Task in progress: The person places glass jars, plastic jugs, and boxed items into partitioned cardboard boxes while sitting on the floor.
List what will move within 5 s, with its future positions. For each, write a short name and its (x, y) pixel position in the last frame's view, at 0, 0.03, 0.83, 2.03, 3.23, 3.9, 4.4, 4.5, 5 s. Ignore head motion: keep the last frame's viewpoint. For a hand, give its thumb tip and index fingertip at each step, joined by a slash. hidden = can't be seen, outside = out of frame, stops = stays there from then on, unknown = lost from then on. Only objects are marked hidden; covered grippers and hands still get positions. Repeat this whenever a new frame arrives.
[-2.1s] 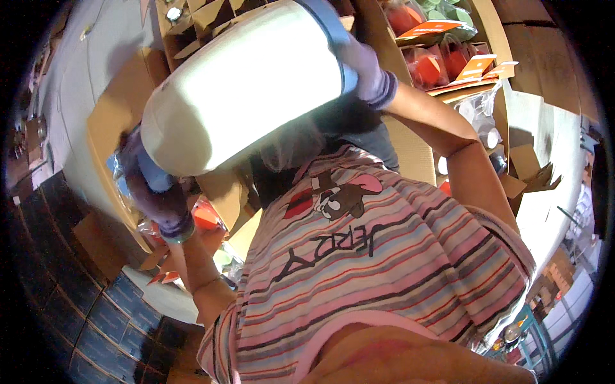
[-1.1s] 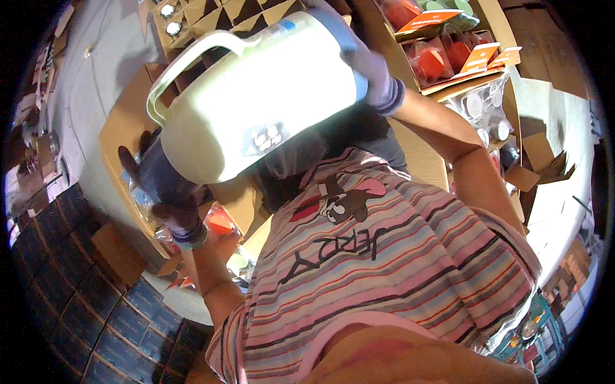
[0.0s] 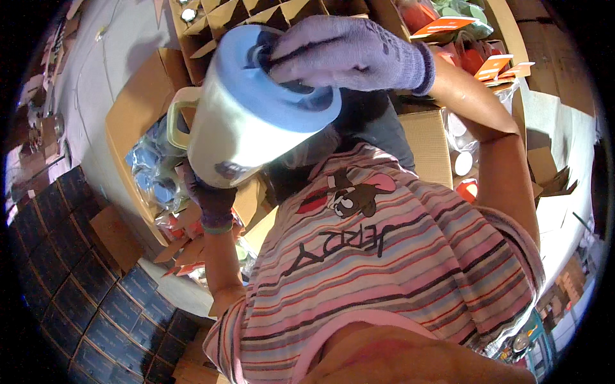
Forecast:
cream thermos jug with blue cap: (247, 120) (245, 123) (230, 119) (272, 93) (299, 92) stops
clear plastic bag: (312, 151) (312, 151) (312, 151) (297, 66) (309, 86) stops
left hand: (183, 167)/(197, 145) (185, 170)/(198, 148) (202, 177)/(171, 176) (253, 136)/(190, 116) (204, 126)/(206, 117) (240, 1)/outside outside outside outside
right hand: (313, 88)/(288, 76) (314, 93)/(287, 80) (279, 56)/(266, 46) (320, 113)/(315, 100) outside (290, 19)/(276, 17) unknown

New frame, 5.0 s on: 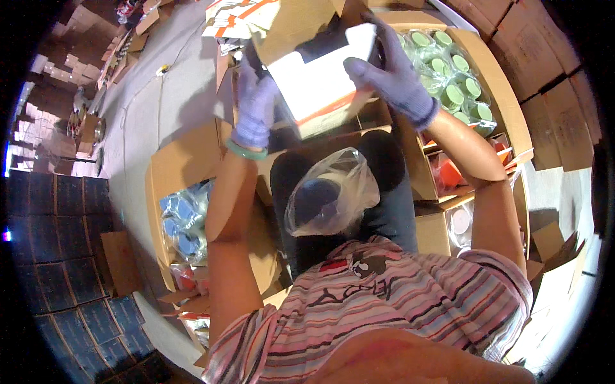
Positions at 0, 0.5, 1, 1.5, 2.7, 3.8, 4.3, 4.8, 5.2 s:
cream thermos jug with blue cap: (327, 195) (327, 195) (327, 195) (327, 195) (327, 195) (327, 195) (327, 195) (325, 204) (319, 131)
clear plastic bag: (336, 189) (336, 189) (336, 189) (336, 189) (336, 189) (336, 189) (336, 189) (330, 205) (321, 141)
white and orange product box: (315, 77) (276, 98) (264, 95) (264, 93) (286, 86) (294, 108) (313, 111) (315, 121) (319, 131)
left hand: (262, 65)/(257, 47) (282, 94)/(232, 86) (291, 114)/(271, 92) (268, 114)/(261, 103) (240, 112)/(240, 96) (230, 81)/(238, 78) (328, 144)/(323, 102) (323, 136)/(332, 110) (324, 144)/(337, 120)
right hand: (348, 67)/(362, 23) (301, 88)/(294, 55) (291, 104)/(279, 92) (261, 94)/(243, 72) (330, 73)/(326, 38) (315, 90)/(301, 72) (343, 105)/(338, 84) (360, 208)/(349, 189) (373, 59)/(369, 30)

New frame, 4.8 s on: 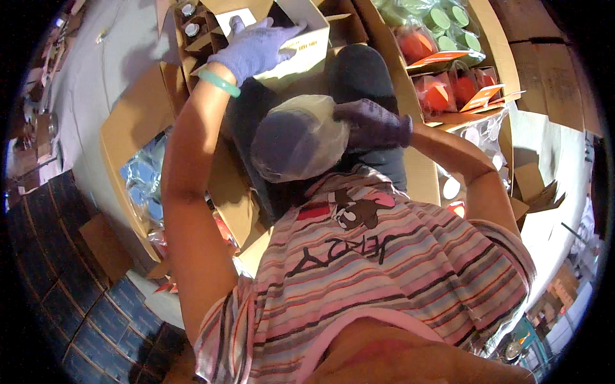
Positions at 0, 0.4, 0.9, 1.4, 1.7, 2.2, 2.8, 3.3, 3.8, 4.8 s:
cream thermos jug with blue cap: (300, 137) (287, 46) (258, 26) (254, 28) (276, 31) (346, 50) (479, 187) (503, 233) (496, 243) hidden
clear plastic bag: (306, 136) (290, 61) (261, 34) (246, 33) (267, 35) (335, 65) (475, 189) (502, 231) (492, 241) hidden
white and orange product box: (279, 40) (284, 50) (292, 64) (233, 68) (250, 46) (329, 66) (528, 206) (498, 226) (487, 230) (508, 170)
white thermos jug with grey cap: hidden hidden hidden hidden hidden (525, 175) (525, 175) (525, 175) (505, 167) outside
clear plastic bag: hidden hidden hidden hidden hidden (521, 171) (521, 171) (521, 171) (501, 162) outside
left hand: (289, 56)/(299, 26) (292, 65)/(306, 37) (299, 77)/(288, 64) (286, 79)/(283, 64) (276, 82)/(272, 69) (319, 89)/(328, 72) (517, 112)/(537, 107) (489, 169)/(489, 160) (490, 147)/(491, 146) unknown
right hand: (343, 137)/(327, 115) outside outside (263, 20)/outside (268, 61)/(259, 36) (390, 40)/(373, 15) (537, 249)/(534, 235) (494, 255)/(499, 258) (484, 267)/(486, 264) (523, 184)/(522, 179)

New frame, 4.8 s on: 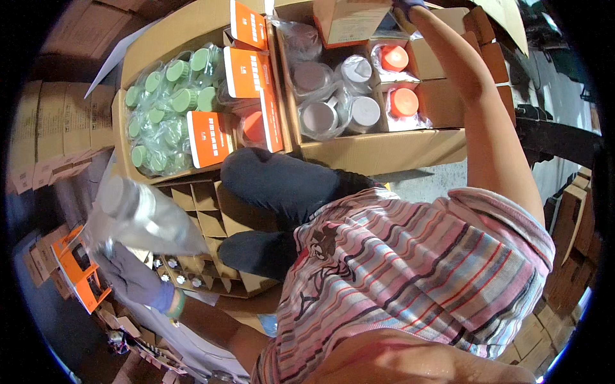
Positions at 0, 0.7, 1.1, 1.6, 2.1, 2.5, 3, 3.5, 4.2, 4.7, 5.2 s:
white and orange product box: (351, 19) (334, 28) (334, 28) hidden hidden hidden hidden hidden hidden hidden hidden
white thermos jug with grey cap: (146, 215) (205, 302) (213, 305) (265, 360) (256, 338) (256, 328) (248, 339) (250, 316) (251, 314) (251, 314) (256, 314)
clear plastic bag: (136, 221) (196, 310) (219, 327) (286, 362) (275, 345) (280, 328) (244, 329) (274, 273) (294, 293) (294, 293) hidden
grey round thermos base: hidden hidden hidden hidden hidden hidden hidden (221, 275) (238, 276) (242, 277) (247, 313)
left hand: (107, 278)/(94, 253) (191, 360)/(177, 355) (239, 383)/(223, 377) (274, 344)/(256, 343) (290, 312)/(277, 322) (262, 336)/(253, 321) (276, 339)/(244, 349) (284, 352)/(268, 354) (271, 315)/(252, 319) (257, 323)/(247, 322) (257, 319)/(253, 312)
right hand: outside (369, 20)/(377, 10) (330, 50)/(357, 28) (286, 313)/(225, 315) (282, 307)/(257, 293) (271, 304)/(251, 290) (269, 289)/(249, 294) (301, 253)/(298, 251) (254, 284)/(212, 270) (259, 294)/(208, 279) (282, 308)/(226, 323)

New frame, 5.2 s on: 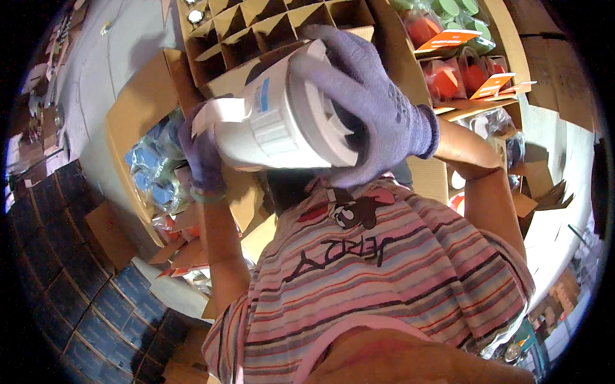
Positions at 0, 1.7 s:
white thermos jug with grey cap: (269, 117) (318, 136)
grey round thermos base: (327, 108) (292, 71)
left hand: (208, 117)/(211, 105) (218, 24)/(207, 22)
right hand: (337, 167)/(298, 64) (296, 98)/(274, 73)

